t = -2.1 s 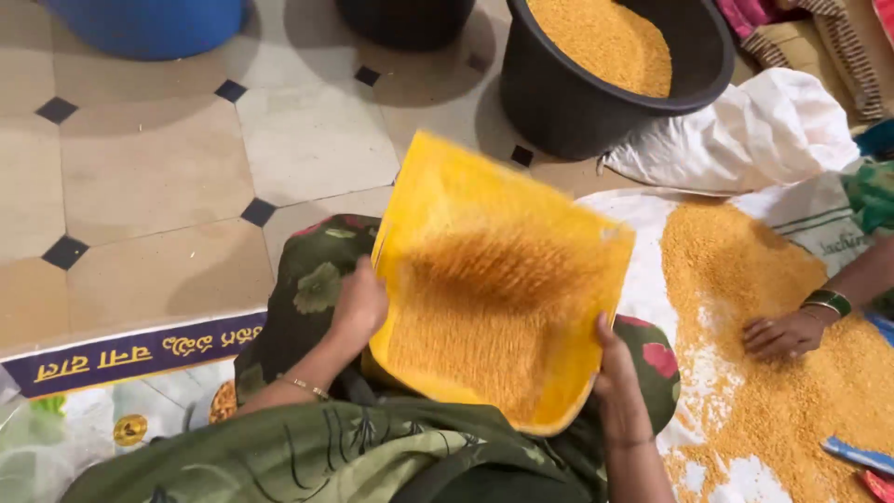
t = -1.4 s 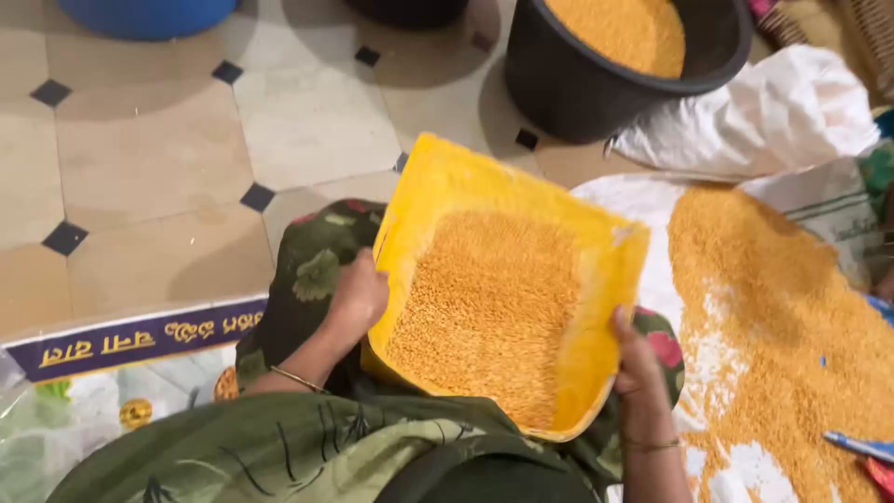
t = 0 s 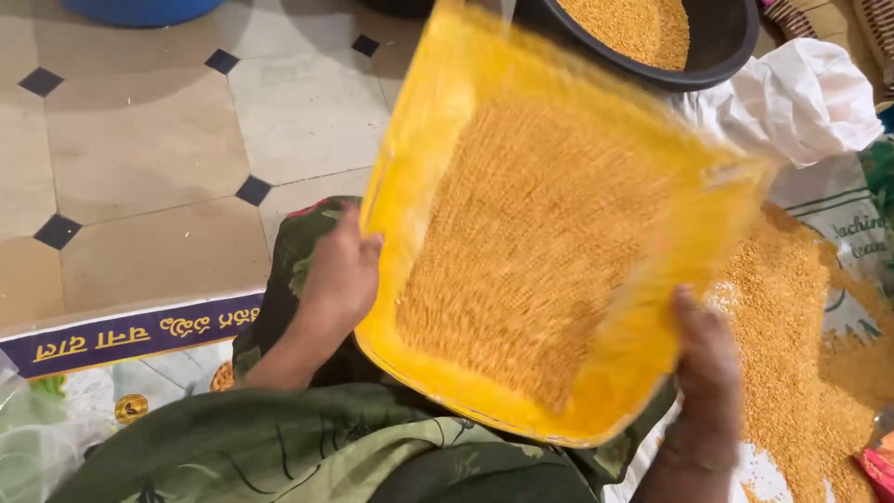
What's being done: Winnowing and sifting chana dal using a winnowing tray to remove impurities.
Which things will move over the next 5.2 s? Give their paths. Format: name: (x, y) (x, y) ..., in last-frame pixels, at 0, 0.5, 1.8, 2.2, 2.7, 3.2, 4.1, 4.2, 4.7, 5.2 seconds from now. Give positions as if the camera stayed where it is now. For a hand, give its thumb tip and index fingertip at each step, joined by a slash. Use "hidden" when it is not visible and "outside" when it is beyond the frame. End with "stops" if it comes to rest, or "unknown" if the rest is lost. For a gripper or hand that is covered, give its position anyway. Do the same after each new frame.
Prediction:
yellow winnowing tray with chana dal: (548, 231) (503, 296) (512, 281) (513, 286) (689, 92) (596, 172) (656, 100) (562, 191) (636, 147) (570, 218)
left hand: (380, 239)/(372, 225) (387, 266)/(379, 257) (391, 256)/(383, 244) (397, 264)/(388, 252) (425, 144)/(411, 123) (400, 194)/(387, 174) (408, 174)/(393, 149) (404, 213)/(396, 190) (400, 202)/(383, 175) (379, 228)/(368, 209)
right hand: (683, 291)/(654, 289) (627, 308)/(602, 304) (636, 303)/(614, 302) (633, 310)/(617, 297) (790, 258)/(735, 221) (723, 272)/(685, 267) (743, 260)/(695, 236) (650, 272)/(621, 266) (754, 282)/(701, 254) (690, 295)/(664, 293)

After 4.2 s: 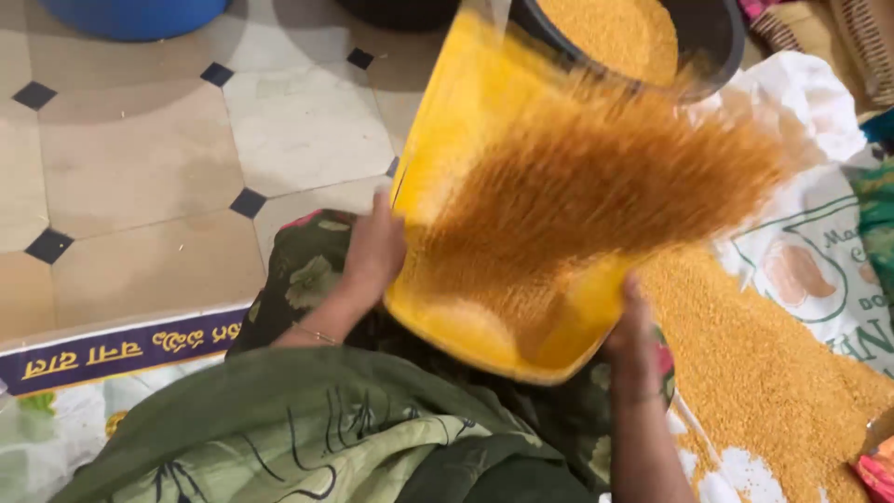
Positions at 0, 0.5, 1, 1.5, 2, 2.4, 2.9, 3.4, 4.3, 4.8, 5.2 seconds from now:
yellow winnowing tray with chana dal: (552, 203) (622, 161) (559, 229) (503, 295) (496, 293) (543, 245) (636, 142) (497, 286) (602, 185) (483, 298) (490, 281)
left hand: (395, 225)/(387, 203) (390, 216)/(374, 190) (369, 241)/(359, 222) (378, 273)/(367, 266) (375, 270)/(370, 249) (382, 248)/(377, 235) (395, 155)/(383, 130) (374, 268)/(364, 259) (377, 214)/(359, 187) (369, 287)/(360, 277) (377, 290)/(364, 278)
right hand: (639, 281)/(612, 275) (739, 291)/(688, 264) (678, 305)/(654, 302) (622, 323)/(599, 318) (606, 309)/(585, 304) (668, 306)/(632, 294) (788, 262)/(760, 228) (619, 316)/(588, 310) (748, 278)/(713, 259) (580, 325)/(567, 329) (586, 316)/(601, 327)

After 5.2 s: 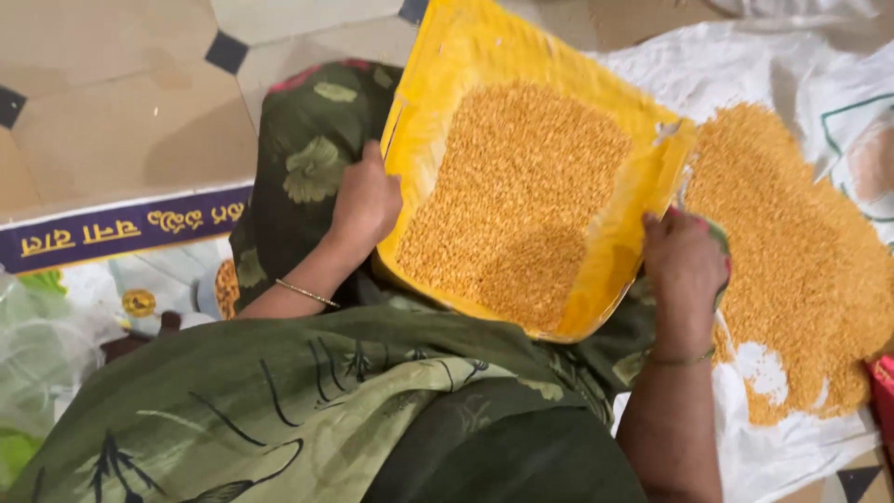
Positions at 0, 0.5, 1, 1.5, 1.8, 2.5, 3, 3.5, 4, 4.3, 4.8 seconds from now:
yellow winnowing tray with chana dal: (531, 170) (527, 172) (532, 169) (530, 169) (530, 168) (513, 175) (503, 160) (477, 165) (521, 169) stops
left hand: (395, 176)/(380, 162) (399, 173)/(386, 161) (402, 172)/(390, 156) (401, 171)/(390, 154) (401, 169)/(390, 152) (390, 182)/(387, 159) (385, 169)/(385, 151) (362, 180)/(355, 157) (382, 175)/(372, 158) stops
right hand: (641, 216)/(655, 229) (520, 148)/(543, 112) (503, 246)/(496, 237) (486, 281)/(483, 271) (495, 278)/(492, 273) (592, 302)/(591, 297) outside (687, 263)/(702, 250) (515, 172)/(537, 137) (462, 260)/(442, 224) (611, 159)/(618, 136)

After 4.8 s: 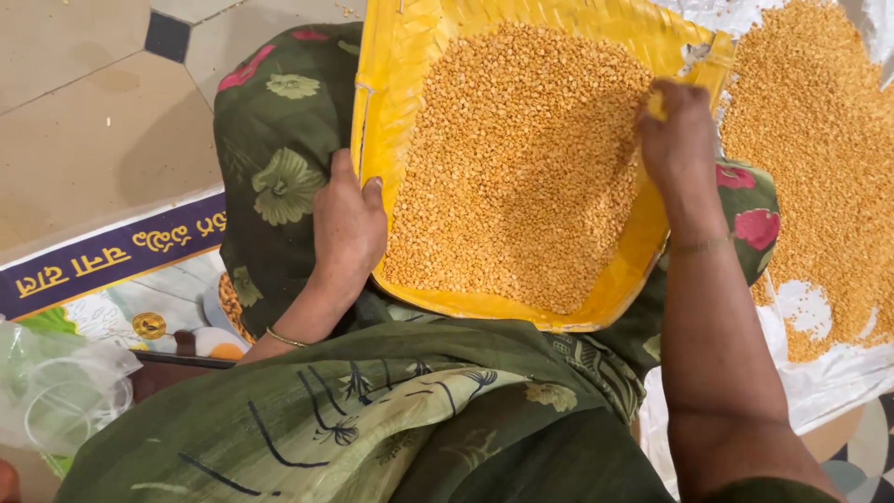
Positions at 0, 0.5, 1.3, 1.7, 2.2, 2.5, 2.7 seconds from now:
right hand: (638, 116)/(646, 86) (447, 154)/(422, 97) (617, 115)/(625, 83) (508, 140)/(502, 86) (446, 231)/(400, 193) (522, 99)/(511, 62) (624, 106)/(624, 62)

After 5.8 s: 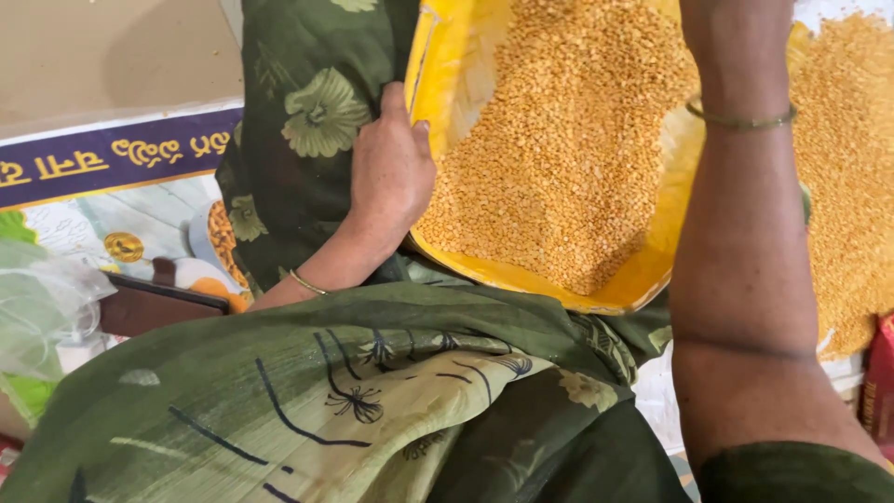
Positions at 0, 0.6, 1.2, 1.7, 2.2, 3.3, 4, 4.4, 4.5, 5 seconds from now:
right hand: (684, 15)/outside (497, 117)/(512, 37) (710, 155)/(676, 129) (513, 184)/(497, 125) (532, 161)/(497, 116) (592, 210)/(556, 201) (620, 226)/(597, 216) (630, 164)/(604, 124) (584, 213)/(539, 191) (618, 146)/(611, 84)

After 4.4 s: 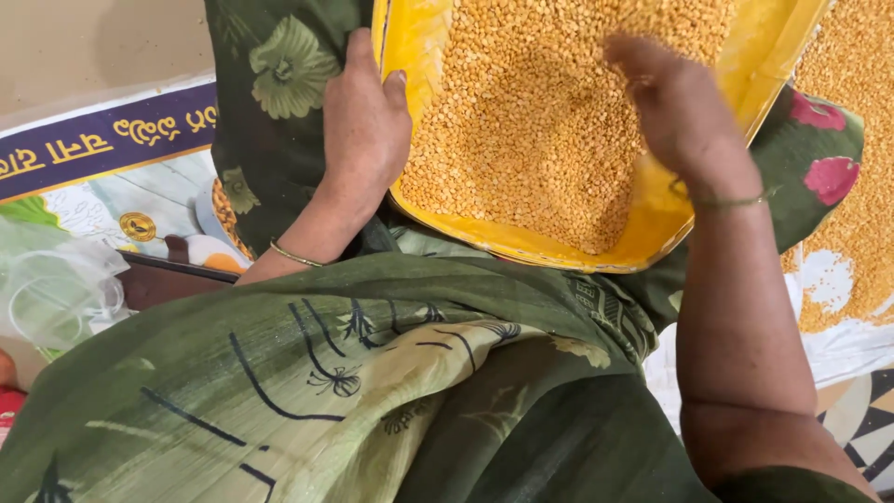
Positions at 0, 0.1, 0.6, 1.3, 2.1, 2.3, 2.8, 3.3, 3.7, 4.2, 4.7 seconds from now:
left hand: (397, 73)/(382, 45) (398, 72)/(382, 43) (400, 77)/(381, 49) (398, 74)/(383, 44) (399, 80)/(369, 26) (400, 77)/(374, 27) (400, 79)/(369, 15) (405, 81)/(386, 46) (403, 81)/(380, 33) (405, 85)/(381, 35) (407, 82)/(389, 47)
right hand: (630, 99)/(598, 54) (578, 158)/(529, 137) (620, 81)/(608, 8) (686, 54)/(701, 17) (599, 121)/(564, 81) (661, 94)/(647, 54) (555, 110)/(531, 48) (469, 196)/(427, 169) (668, 113)/(644, 83) (617, 125)/(585, 81) (589, 218)/(575, 206)

